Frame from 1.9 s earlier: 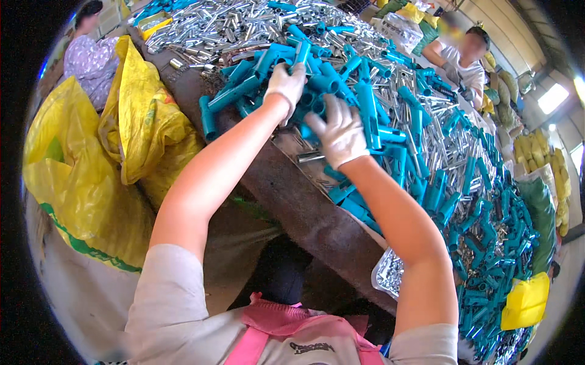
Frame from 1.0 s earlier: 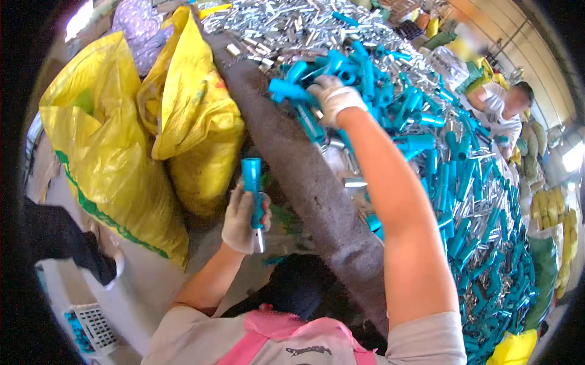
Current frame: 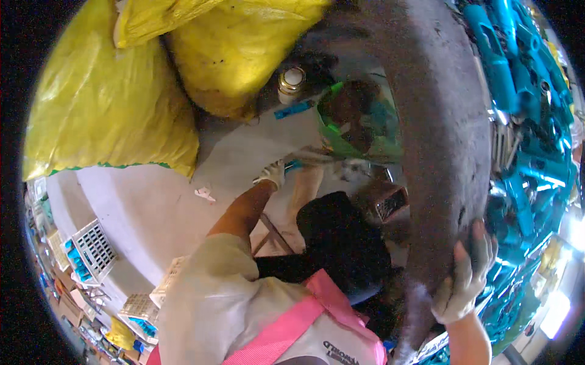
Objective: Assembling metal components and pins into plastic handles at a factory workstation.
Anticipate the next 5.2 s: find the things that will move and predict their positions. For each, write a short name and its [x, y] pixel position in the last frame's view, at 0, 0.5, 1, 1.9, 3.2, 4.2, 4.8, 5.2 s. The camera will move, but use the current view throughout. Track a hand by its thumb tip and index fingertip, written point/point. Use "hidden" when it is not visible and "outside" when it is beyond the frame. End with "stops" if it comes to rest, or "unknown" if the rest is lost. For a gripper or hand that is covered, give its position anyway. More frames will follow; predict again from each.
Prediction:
teal tube with metal barrel: [283, 170] [286, 151] [286, 134] [294, 144] [266, 183] [369, 312] [396, 337] [411, 333]
short teal plastic tube: [294, 109] [294, 109] [279, 126] hidden hidden hidden hidden hidden
left hand: [281, 173]/[279, 163] [290, 133]/[284, 123] [283, 144]/[279, 136] [285, 158]/[283, 138] [271, 167]/[278, 169] [387, 308]/[388, 305] [408, 340]/[413, 325] [399, 346]/[413, 326]
right hand: [448, 277]/[460, 241] [442, 281]/[457, 246] [449, 275]/[459, 243] [478, 266]/[505, 242] [462, 298]/[487, 286] [443, 319]/[446, 315] [403, 340]/[408, 338] [400, 324]/[404, 324]

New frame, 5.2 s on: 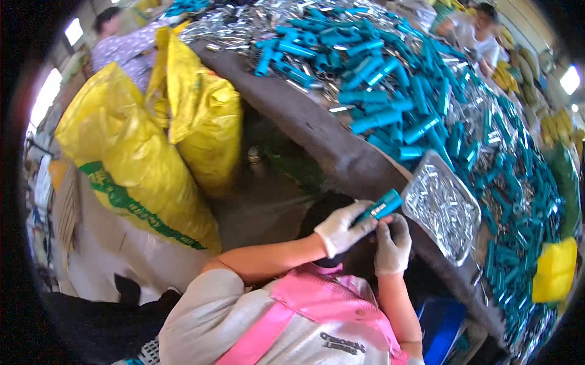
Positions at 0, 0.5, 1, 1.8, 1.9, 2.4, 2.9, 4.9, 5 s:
teal tube with metal barrel: [377, 211] [359, 205] [348, 65] hidden hidden hidden [344, 49] [401, 237] [400, 238]
black grip sleeve: hidden hidden hidden hidden hidden hidden [442, 118] [414, 233] [416, 234]
black grip sleeve: hidden hidden hidden hidden hidden hidden [448, 92] [436, 142] [436, 142]
left hand: [376, 224]/[377, 208] [360, 209]/[363, 205] [343, 78]/[336, 64] [350, 78]/[353, 81] [350, 78]/[355, 80] [348, 85]/[353, 84] [337, 55]/[335, 43] [412, 249]/[410, 222] [413, 249]/[412, 222]
right hand: [380, 223]/[383, 221] [374, 222]/[373, 219] [409, 142]/[410, 137] [305, 14]/[321, 8] [315, 15]/[325, 13] [319, 15]/[324, 3] [443, 129]/[446, 109] [473, 231]/[481, 228] [475, 232]/[483, 228]

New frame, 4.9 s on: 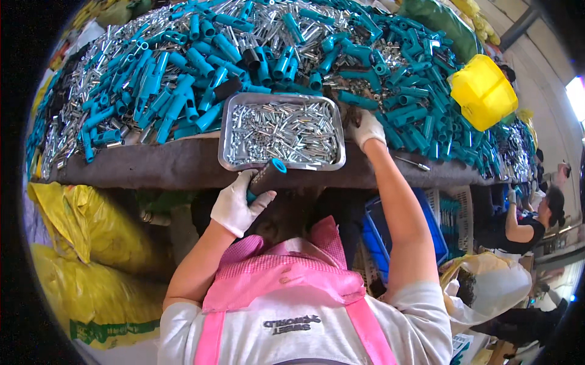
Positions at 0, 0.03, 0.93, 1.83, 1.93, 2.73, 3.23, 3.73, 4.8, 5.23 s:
teal tube with metal barrel: [255, 192] [254, 193] [264, 207] [252, 198] [259, 194] [255, 206] [255, 259] [264, 274] [260, 275] [238, 236]
black grip sleeve: [266, 178] [267, 177] [280, 197] [261, 183] [270, 178] [253, 212] [273, 255] [284, 268] [282, 270] [254, 227]
teal pistol-grip handle: hidden hidden hidden [355, 85] [333, 120] [327, 228] [337, 238] [316, 236] [314, 231] [303, 218]
metal rod with spring: hidden hidden [300, 181] [270, 163] [283, 158] [268, 188] [300, 247] hidden hidden hidden
left hand: [273, 193]/[256, 172] [274, 192]/[256, 171] [285, 213]/[276, 190] [275, 197]/[263, 175] [285, 192]/[269, 165] [265, 226]/[263, 206] [273, 270]/[272, 246] [275, 286]/[285, 274] [274, 290]/[284, 278] [254, 241]/[252, 221]
right hand: [351, 122]/[360, 113] [353, 121]/[361, 112] [306, 181]/[300, 179] [356, 99]/[365, 86] [338, 129]/[345, 110] [322, 252]/[329, 226] [340, 256]/[333, 235] [318, 249]/[307, 248] [317, 250]/[306, 252] [312, 230]/[299, 202]

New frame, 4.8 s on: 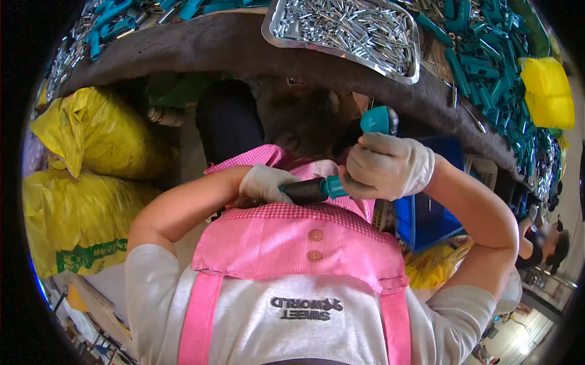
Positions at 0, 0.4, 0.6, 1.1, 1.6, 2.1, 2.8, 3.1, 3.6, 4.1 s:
teal tube with metal barrel: [277, 193] [261, 138] [283, 162] [281, 143] [267, 120] [235, 67] [275, 45] [303, 96] [320, 115] [302, 130]
black grip sleeve: [304, 191] [285, 130] [308, 158] [303, 139] [290, 111] [298, 94] [277, 94] [281, 130] hidden hidden
teal pistol-grip handle: [366, 151] [356, 130] [385, 151] [371, 136] [370, 107] [355, 128] [283, 131] [267, 154] [240, 143] [215, 132]
metal nozzle tip: hidden hidden hidden hidden hidden hidden hidden hidden [378, 79] [375, 118]
left hand: [291, 214]/[304, 201] [281, 148]/[284, 122] [294, 168]/[299, 136] [293, 160]/[300, 128] [293, 136]/[296, 104] [270, 71]/[279, 66] [273, 47]/[287, 39] [303, 88]/[316, 86] [317, 120]/[330, 112] [311, 144]/[320, 121]
right hand: [362, 176]/[350, 175] [378, 146]/[366, 104] [419, 96]/[392, 73] [438, 101]/[397, 62] [449, 127]/[405, 76] [365, 111]/[328, 110] [415, 8]/[411, 4] [420, 17]/[416, 14] [390, 86]/[379, 71] [382, 128]/[372, 106]

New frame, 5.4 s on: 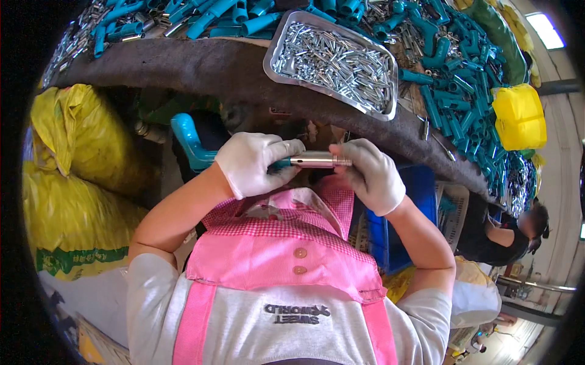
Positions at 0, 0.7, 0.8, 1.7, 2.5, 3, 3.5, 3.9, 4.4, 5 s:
teal tube with metal barrel: [288, 162] [278, 152] [277, 154] [271, 164] [228, 149] hidden hidden hidden hidden [332, 185]
black grip sleeve: hidden hidden hidden hidden [249, 163] hidden hidden hidden hidden [339, 193]
teal pistol-grip handle: [192, 144] [175, 137] [173, 135] [193, 152] [281, 180] [309, 215] [292, 195] [302, 198] [322, 204] [364, 217]
metal nozzle tip: [343, 161] [335, 150] [326, 154] [305, 162] hidden hidden hidden hidden hidden hidden
left hand: [286, 169]/[297, 147] [280, 162]/[287, 141] [278, 163]/[283, 142] [266, 166]/[268, 151] [199, 123]/[206, 120] [238, 227]/[241, 224] [264, 218]/[264, 218] [297, 163]/[294, 161] [291, 161]/[283, 167] [277, 131]/[279, 114]
right hand: [340, 174]/[335, 146] [333, 154]/[324, 133] [334, 152]/[324, 133] [306, 173]/[307, 148] [289, 205]/[293, 184] [311, 214]/[318, 197] [299, 192]/[301, 191] [291, 192]/[295, 179] [291, 190]/[295, 189] [365, 245]/[368, 227]

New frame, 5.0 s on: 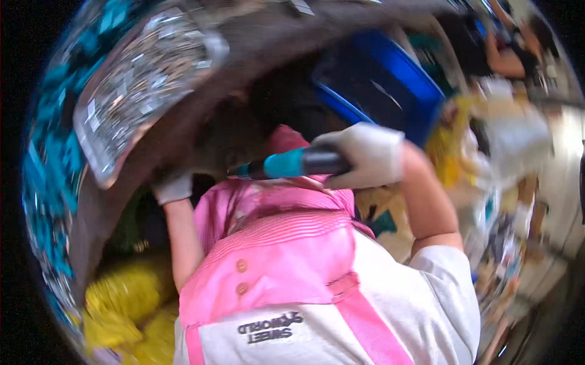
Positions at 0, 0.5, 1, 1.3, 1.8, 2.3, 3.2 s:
teal pistol-grip handle: [306, 162] [407, 246] hidden hidden hidden hidden hidden
left hand: [190, 148]/[178, 136] [174, 131]/[169, 107] [164, 135]/[165, 109] [160, 142]/[161, 115] [159, 113]/[146, 93] [156, 164]/[165, 153] [90, 167]/[85, 164]
right hand: [332, 193]/[323, 165] [406, 255]/[409, 252] [310, 247]/[312, 237] [296, 239]/[297, 235] [290, 239]/[289, 231] [302, 84]/[294, 76] outside

